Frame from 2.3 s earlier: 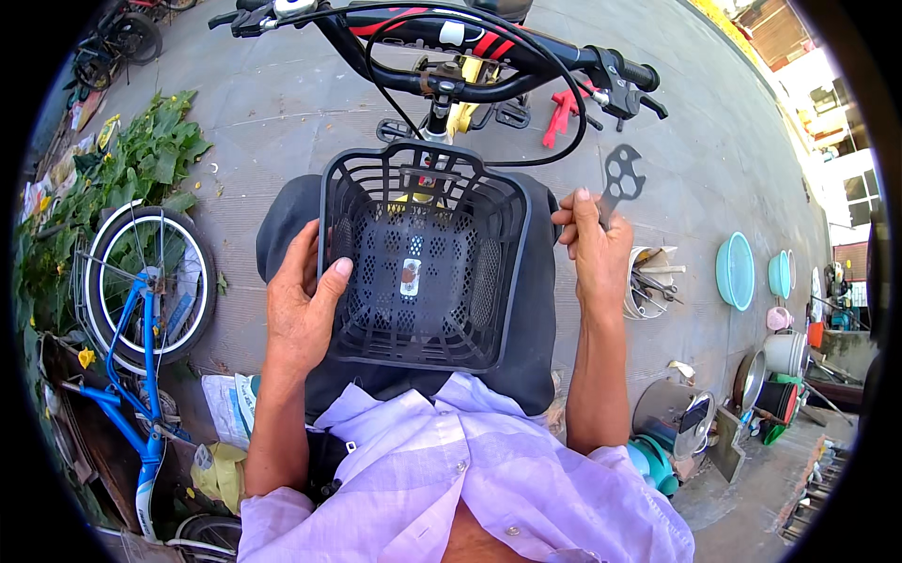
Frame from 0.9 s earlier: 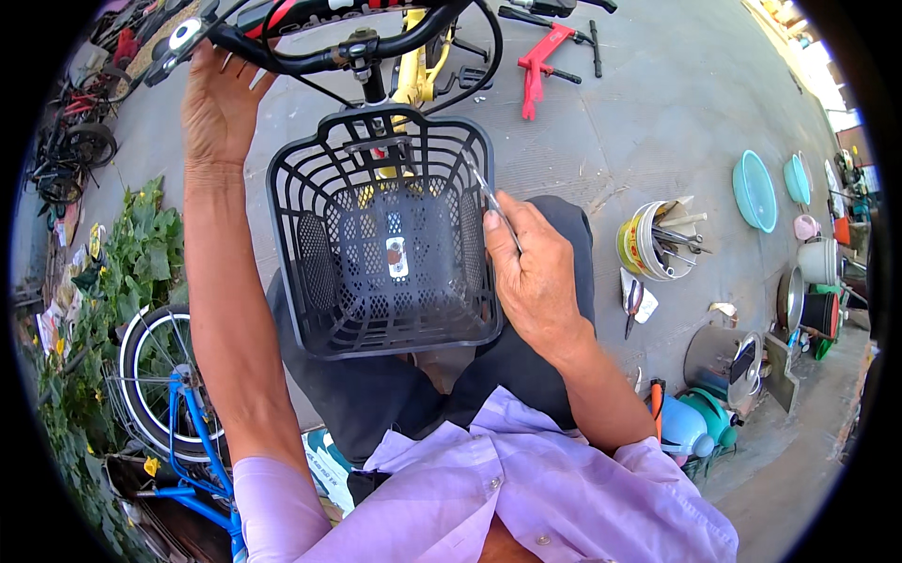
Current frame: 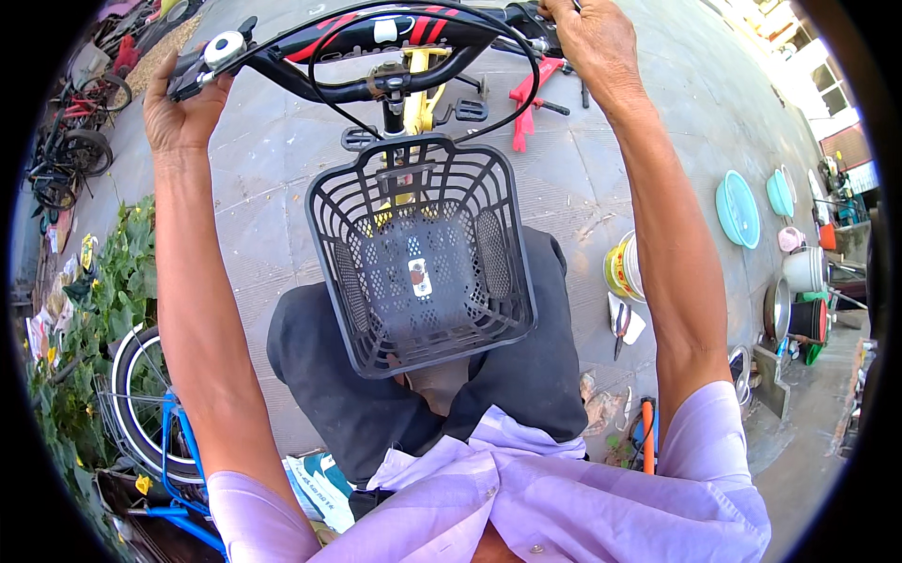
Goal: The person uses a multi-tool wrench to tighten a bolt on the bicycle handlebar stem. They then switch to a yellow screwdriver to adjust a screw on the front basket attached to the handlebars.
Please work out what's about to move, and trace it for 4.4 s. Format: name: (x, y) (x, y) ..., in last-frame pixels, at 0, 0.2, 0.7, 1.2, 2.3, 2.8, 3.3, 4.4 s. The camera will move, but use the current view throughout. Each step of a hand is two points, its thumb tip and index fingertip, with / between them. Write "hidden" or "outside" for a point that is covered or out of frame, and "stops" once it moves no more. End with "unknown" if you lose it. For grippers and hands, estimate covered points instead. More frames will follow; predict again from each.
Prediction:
yellow children's bicycle: (397, 124) (398, 134) (403, 202) (398, 235) (423, 267) (420, 269) (423, 276) (350, 240)
black plastic bicycle basket: (420, 260) (435, 272) (410, 356) (409, 379) (439, 405) (434, 395) (431, 387) (415, 364)
flat multi-tool wrench: (575, 6) (565, 2) (643, 52) (654, 63) (680, 96) (700, 106) (706, 99) (531, 6)
left hand: (171, 57)/(189, 47) (163, 89)/(183, 65) (175, 99)/(202, 77) (158, 134)/(183, 107) (174, 220)/(221, 155) (414, 148)/(414, 150) (429, 148)/(427, 153) (262, 205)/(284, 195)
right hand: outside/(554, 14) outside/(541, 8) (619, 74)/(609, 90) (623, 86)/(606, 100) (647, 117)/(631, 125) (655, 118)/(633, 119) (652, 107)/(624, 110) outside/(479, 16)

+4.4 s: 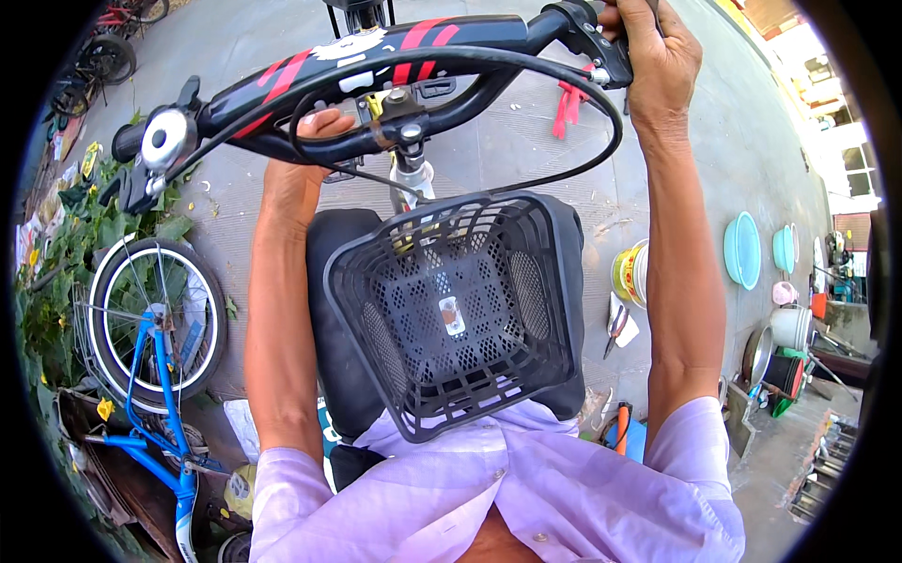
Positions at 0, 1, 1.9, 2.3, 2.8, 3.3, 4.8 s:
yellow children's bicycle: (411, 169) (397, 153) (396, 160) (396, 155) (397, 157) (416, 151) (433, 154)
black plastic bicycle basket: (451, 312) (458, 301) (453, 305) (444, 300) (382, 305) (373, 305) (385, 303)
flat multi-tool wrench: (654, 11) hidden (642, 93) (579, 251) (540, 326) (536, 316) (555, 294)
left hand: (312, 117)/(335, 114) (369, 179)/(379, 148) (353, 178)/(363, 161) (345, 215)/(366, 190) (334, 225)/(346, 215) (383, 225)/(385, 220) (579, 277)/(569, 273)
right hand: outside/(604, 1) outside/(582, 4) (629, 120)/(616, 108) (578, 267)/(568, 273) (536, 335)/(529, 348) (531, 325)/(528, 334) (619, 298)/(623, 303)

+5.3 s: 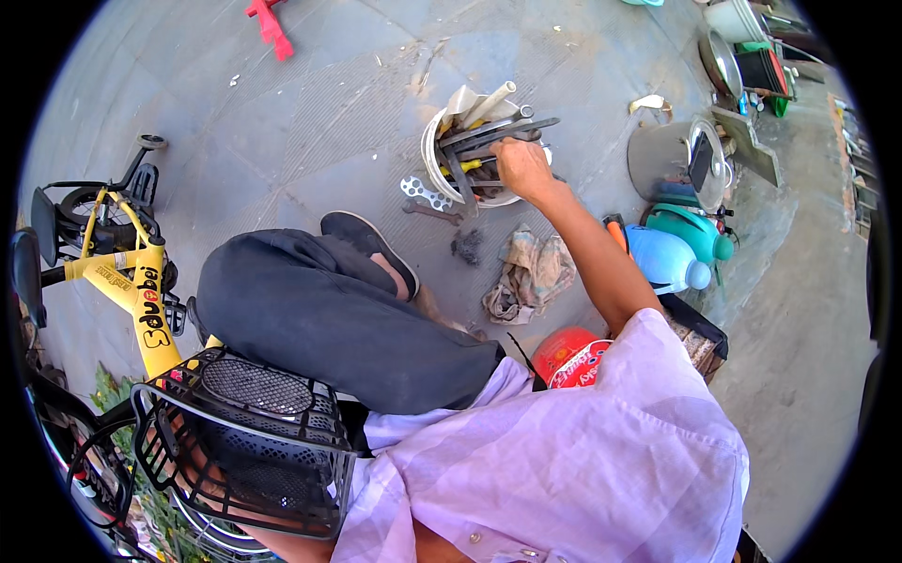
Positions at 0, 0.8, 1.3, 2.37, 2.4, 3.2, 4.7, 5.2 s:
yellow children's bicycle: (152, 324) (148, 323) (146, 343) (140, 515) (140, 515) (140, 515) (133, 395) (134, 391)
black plastic bicycle basket: (247, 442) (256, 436) (263, 411) (216, 527) (216, 527) (216, 527) (253, 437) (257, 432)
yellow-handled screwdriver: (472, 165) (475, 165) (525, 156) outside outside (270, 544) hidden (294, 460)
left hand: (375, 213)/(373, 209) (223, 370)/(228, 354) (176, 423)/(178, 400) (313, 551)/(237, 548) (312, 547)/(236, 543) (208, 545)/(181, 517) (151, 460)/(165, 409) (154, 452)/(167, 404)
right hand: (501, 161)/(498, 158) (489, 166)/(491, 165) (561, 162)/(568, 160) (339, 555)/outside (340, 554)/outside (372, 540)/(334, 492) unknown

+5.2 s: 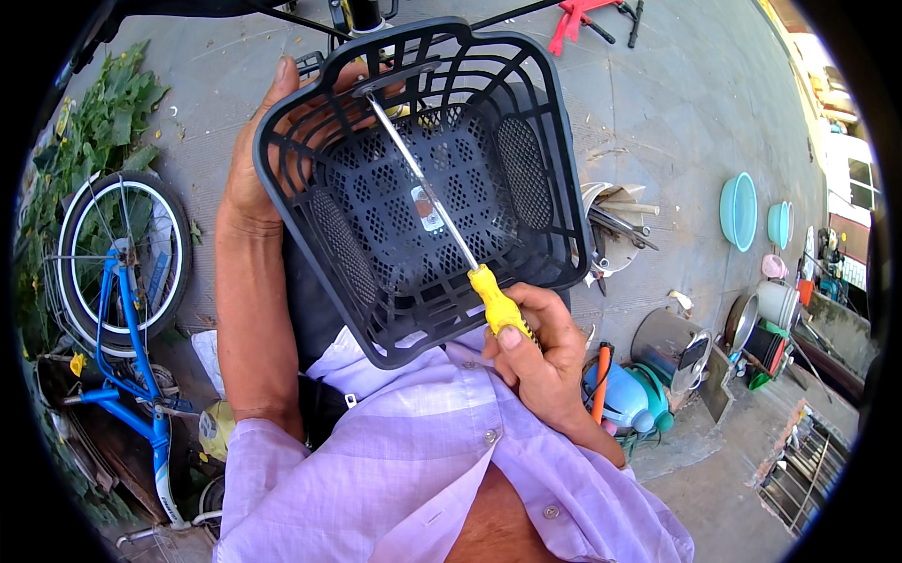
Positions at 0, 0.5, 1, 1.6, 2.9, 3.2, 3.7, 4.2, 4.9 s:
yellow children's bicycle: (366, 21) (365, 21) (364, 21) (363, 19) (364, 15) (365, 11) (355, 14) outside outside
black plastic bicycle basket: (423, 197) (424, 196) (423, 195) (423, 198) (424, 194) (424, 192) (418, 192) (410, 177) (410, 158)
yellow-handled screwdriver: (464, 251) (461, 249) (460, 249) (458, 249) (464, 244) (461, 243) (458, 243) (464, 245) (447, 218)
left hand: (280, 67)/(356, 74) (280, 65)/(360, 67) (292, 71)/(357, 69) (303, 75)/(354, 66) (365, 68)/(370, 70) (365, 67)/(373, 68) (362, 65)/(368, 66) (336, 69)/(343, 70) (353, 38)/(367, 36)
right hand: (502, 330)/(503, 289) (498, 325)/(489, 283) (488, 328)/(497, 282) (498, 322)/(489, 287) (484, 338)/(520, 291) (485, 339)/(509, 294) (484, 333)/(501, 292) (488, 327)/(509, 286) (475, 304)/(490, 259)

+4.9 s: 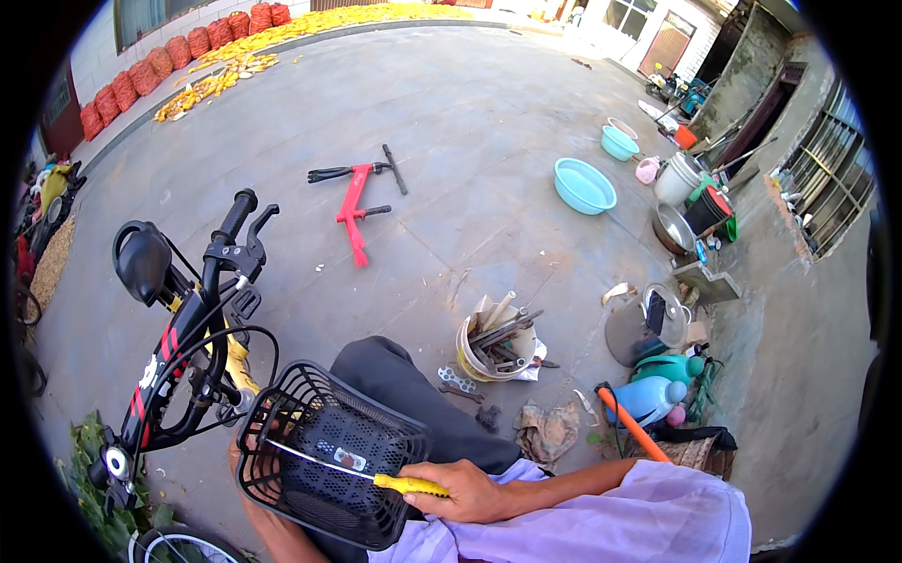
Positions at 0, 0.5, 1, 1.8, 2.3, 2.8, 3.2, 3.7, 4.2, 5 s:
yellow children's bicycle: (237, 387) (224, 378) (222, 386) (220, 379) stops
black plastic bicycle basket: (331, 453) (323, 427) stops
yellow-handled screwdriver: (364, 476) (349, 445) (350, 455) (365, 447) (358, 433) (357, 433) (357, 433) (359, 433) (357, 443) (355, 449)
right hand: (410, 500)/(402, 474) (396, 467)/(392, 444) (393, 484)/(385, 454) (413, 482)/(405, 449) (402, 466)/(395, 435) (401, 467)/(393, 434) (400, 465)/(392, 435) (401, 465)/(394, 436) (402, 470)/(393, 443) (403, 475)/(392, 448)

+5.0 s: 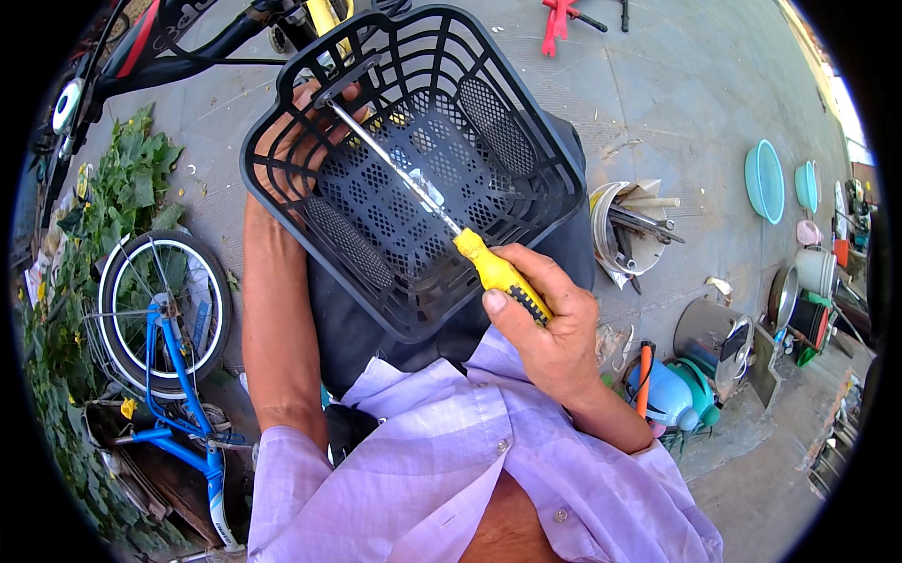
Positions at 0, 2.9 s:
right hand: (486, 300)/(500, 253) (495, 297)/(510, 274)

